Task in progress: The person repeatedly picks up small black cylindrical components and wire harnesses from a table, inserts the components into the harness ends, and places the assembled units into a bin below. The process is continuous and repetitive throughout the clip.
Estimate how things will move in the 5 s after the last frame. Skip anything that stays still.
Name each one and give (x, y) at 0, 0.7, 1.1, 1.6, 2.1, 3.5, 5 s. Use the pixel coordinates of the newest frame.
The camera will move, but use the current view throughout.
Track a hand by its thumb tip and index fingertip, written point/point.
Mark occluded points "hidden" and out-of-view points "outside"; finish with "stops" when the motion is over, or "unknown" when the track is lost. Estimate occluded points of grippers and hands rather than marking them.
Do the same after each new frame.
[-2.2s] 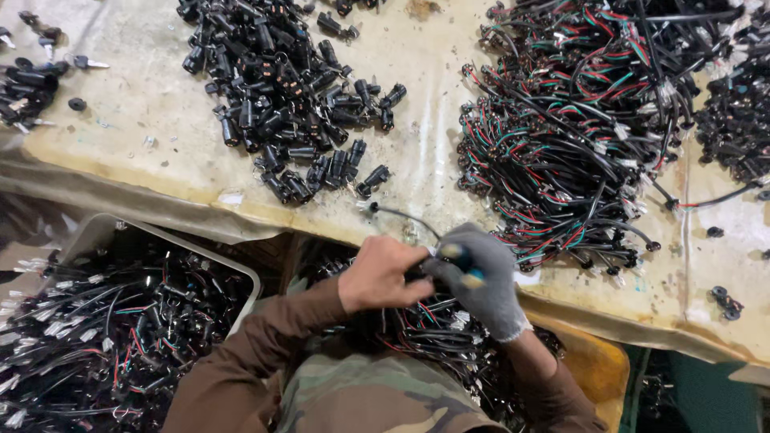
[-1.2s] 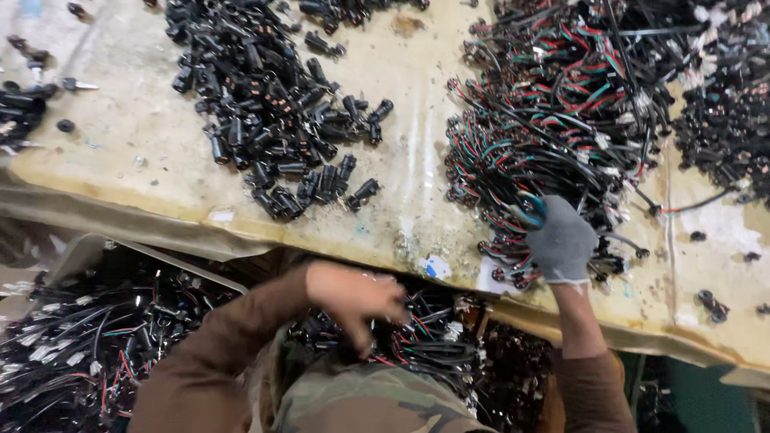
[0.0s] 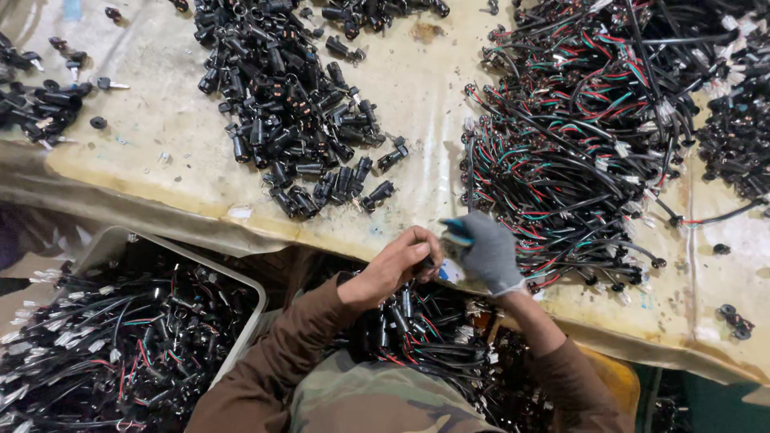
blue and yellow handled pliers: (456, 232) (465, 269) (559, 271) (489, 285) (465, 270) (542, 305) (447, 240)
black lock cylinder: (422, 262) (425, 269) (425, 266) (430, 276) (428, 274) (449, 333) hidden
black wire harness: hidden (424, 218) (476, 238) (490, 227) (460, 222) (472, 263) hidden
black lock cylinder: (392, 158) (392, 158) (392, 158) (392, 158) (392, 158) (392, 158) (413, 190)
left hand: (425, 253)/(431, 253) (434, 288)/(434, 264) (407, 262)/(439, 266) (434, 297)/(437, 284) (432, 298)/(429, 275) (459, 353)/(461, 329) (408, 181)/(418, 174)
right hand: (451, 236)/(453, 224) (435, 264)/(445, 262) (569, 263)/(552, 272) (458, 281)/(471, 274) (436, 276)/(445, 266) (557, 308)/(515, 321) (449, 251)/(450, 230)

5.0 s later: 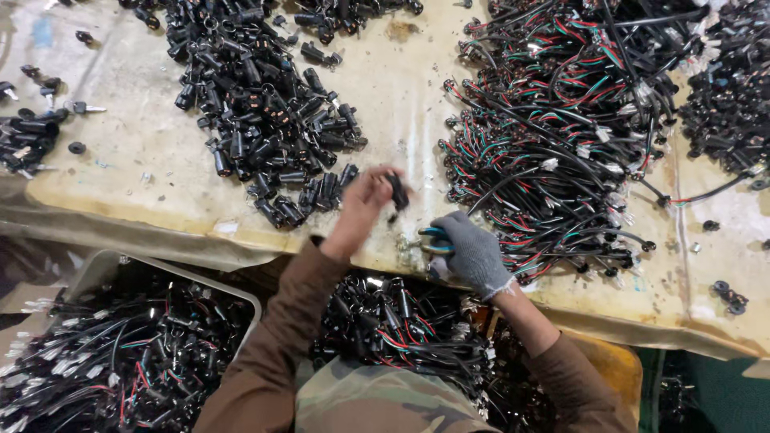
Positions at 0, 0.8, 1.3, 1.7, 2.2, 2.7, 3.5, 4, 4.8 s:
blue and yellow handled pliers: (436, 239) (451, 290) (536, 294) (521, 326) (496, 243) (649, 201) (441, 235) (485, 294) (490, 310)
black lock cylinder: (396, 192) (416, 298) (442, 328) (442, 328) (387, 349) hidden hidden hidden hidden
black wire harness: (481, 201) (427, 222) (460, 254) (468, 255) (442, 366) hidden hidden hidden hidden
black lock cylinder: (362, 185) (362, 185) (362, 185) (362, 185) (362, 185) (360, 180) (397, 253) (414, 283) (421, 293)
black wire harness: hidden hidden hidden hidden hidden (541, 243) (496, 180) (440, 203) (414, 244)
left hand: (391, 184)/(401, 176) (430, 313)/(428, 293) (453, 336)/(449, 316) (451, 335)/(455, 313) (379, 373)/(422, 348) (380, 187)/(367, 174) (393, 242)/(413, 253) (430, 310)/(434, 284) (432, 312)/(423, 299)
right hand: (439, 251)/(438, 229) (433, 302)/(435, 278) (546, 294)/(518, 309) (519, 324)/(495, 330) (488, 246)/(503, 242) (597, 182)/(600, 173) (444, 244)/(445, 230) (456, 287)/(453, 269) (465, 299)/(469, 303)

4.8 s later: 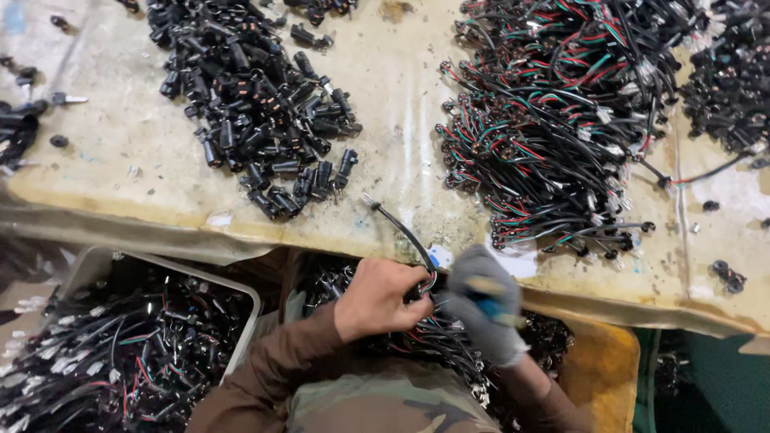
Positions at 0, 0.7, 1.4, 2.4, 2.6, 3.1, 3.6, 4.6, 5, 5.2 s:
blue and yellow handled pliers: (488, 301) (547, 216) (432, 234) (441, 294) (447, 269) (543, 308) (521, 227) (429, 225) (435, 225) (481, 259)
black lock cylinder: (415, 290) (396, 351) hidden hidden hidden hidden hidden hidden hidden hidden
black wire harness: (409, 236) (446, 302) hidden hidden hidden hidden hidden hidden hidden hidden
black lock cylinder: (346, 164) (346, 164) (349, 166) (410, 296) (406, 278) (445, 335) (405, 329) hidden hidden hidden
black wire harness: hidden hidden (497, 178) (384, 224) (392, 236) (437, 260) (472, 365) hidden hidden hidden
black lock cylinder: hidden hidden hidden (323, 178) (323, 178) (323, 178) (323, 178) (363, 180) (402, 219) (399, 240)
left hand: (429, 305)/(420, 292) (410, 361)/(430, 345) (365, 171)/(351, 157) (426, 318)/(427, 299) (423, 302)/(422, 283) (456, 350)/(457, 329) (393, 369)/(427, 349) (378, 189)/(367, 171) (386, 207)/(411, 195) (386, 223)/(401, 231)
right hand: (462, 291)/(466, 295) (525, 199)/(519, 206) (438, 236)/(441, 220) (439, 303)/(432, 284) (418, 282)/(425, 268) (545, 324)/(504, 334) (505, 228)/(517, 217) (433, 234)/(427, 212) (433, 233)/(438, 220) (445, 252)/(457, 247)

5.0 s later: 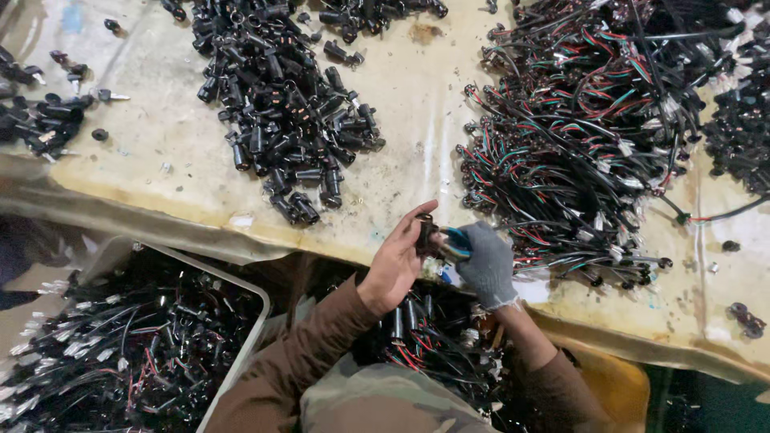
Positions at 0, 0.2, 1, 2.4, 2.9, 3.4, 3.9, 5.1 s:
blue and yellow handled pliers: (454, 243) (499, 281) (471, 317) (578, 257) (595, 243) (543, 179) (480, 195) (442, 240)
black lock cylinder: (425, 235) (420, 255) (431, 319) (418, 346) hidden hidden hidden hidden
black wire harness: hidden (472, 262) (455, 245) (467, 390) hidden hidden hidden hidden
bunch of black lock cylinders: hidden hidden (324, 127) (324, 127) (342, 125) (324, 154) (353, 158) (357, 150)
left hand: (409, 222)/(435, 211) (408, 236)/(422, 246) (441, 336)/(438, 317) (384, 389)/(430, 384) (398, 118)/(375, 96) (340, 126)/(317, 98) (344, 134)/(319, 109) (436, 244)/(422, 215)
right hand: (450, 251)/(457, 239) (463, 271)/(476, 267) (446, 319)/(451, 298) (552, 245)/(567, 246) (578, 224)/(585, 223) (521, 185)/(531, 176) (456, 203)/(466, 191) (445, 244)/(448, 230)

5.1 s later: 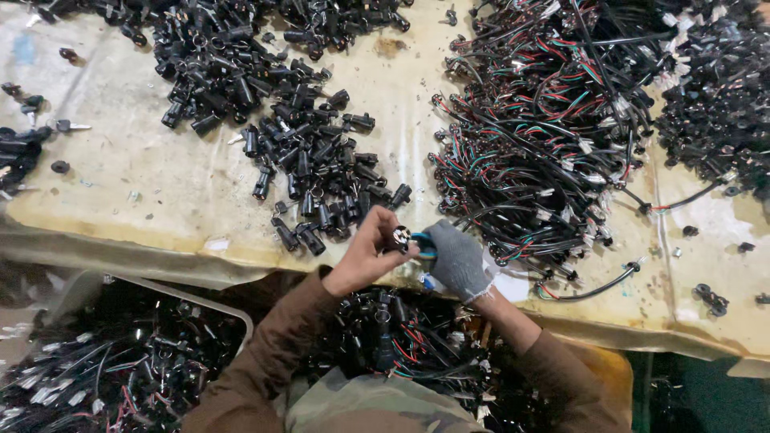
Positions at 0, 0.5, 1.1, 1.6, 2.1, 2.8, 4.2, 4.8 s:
blue and yellow handled pliers: (422, 245) (463, 317) (557, 334) (535, 241) (462, 293) (444, 249) (465, 347) (541, 334)
black lock cylinder: (399, 238) (422, 320) (453, 365) (413, 281) (402, 355) hidden hidden hidden
black wire harness: (475, 218) (433, 243) (486, 283) (453, 246) (455, 368) hidden hidden hidden
black lock cylinder: (399, 196) (399, 196) (399, 196) (399, 196) (399, 196) (393, 204) (421, 348) (439, 363)
black wire harness: hidden hidden (485, 230) (485, 230) (475, 226) (493, 216) (440, 261) (461, 275)
left hand: (416, 250)/(401, 222) (434, 340)/(431, 324) (465, 380)/(472, 355) (433, 299)/(437, 284) (395, 366)/(426, 335) (406, 218)/(402, 200) (437, 370)/(445, 344) (452, 376)/(455, 356)
right hand: (426, 249)/(428, 236) (443, 328)/(440, 307) (573, 349)/(520, 351) (511, 227)/(513, 230) (471, 281)/(458, 270) (439, 262)/(446, 245) (449, 357)/(450, 332) (568, 341)/(513, 349)

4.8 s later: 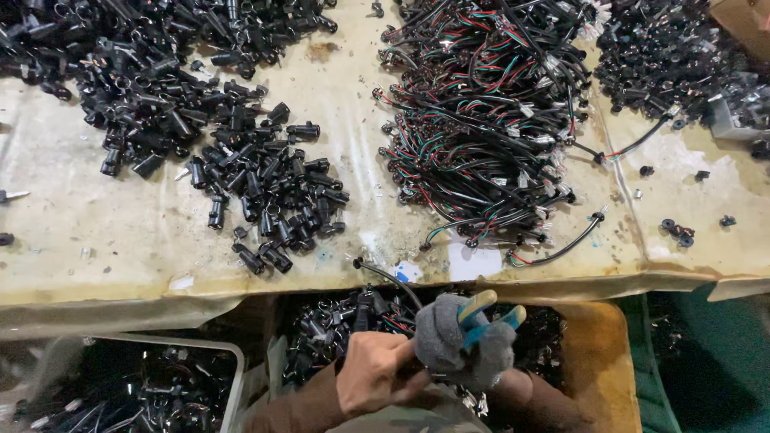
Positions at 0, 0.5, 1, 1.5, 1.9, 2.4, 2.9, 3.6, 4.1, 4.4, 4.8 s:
blue and yellow handled pliers: (485, 319) (486, 305) (459, 246) (405, 232) (409, 250) (545, 291) (423, 318) (477, 310) (467, 283) (468, 215) (437, 230)
black lock cylinder: (409, 364) (405, 363) (355, 376) hidden hidden hidden hidden hidden hidden hidden hidden
black wire harness: (395, 280) (388, 281) (428, 357) hidden hidden hidden hidden hidden hidden hidden hidden
black lock cylinder: hidden hidden hidden (308, 170) (345, 240) (370, 284) (385, 323) (411, 365) (382, 355) (374, 361) hidden
black wire harness: hidden hidden hidden hidden hidden (467, 219) (398, 294) (407, 270) (397, 277) (424, 366) hidden
black lock cylinder: hidden hidden hidden hidden hidden hidden hidden hidden hidden (327, 189) (321, 167)
left hand: (422, 376)/(421, 355) (424, 366)/(412, 350) (363, 405)/(392, 369) (332, 201)/(335, 181) (360, 238)/(338, 226) (370, 286)/(381, 282) (400, 334)/(400, 310) (424, 378)/(423, 351) (394, 381)/(396, 364) (378, 400)/(403, 362) (331, 191)/(333, 187)
right hand: (508, 321)/(464, 339) (484, 300)/(458, 326) (433, 260)/(437, 243) (394, 239)/(412, 230) (414, 265)/(414, 243) (477, 279)/(486, 271) (412, 324)/(405, 305) (502, 313)/(463, 332) (436, 277)/(437, 292) (458, 210)/(472, 208) (435, 234)/(437, 221)

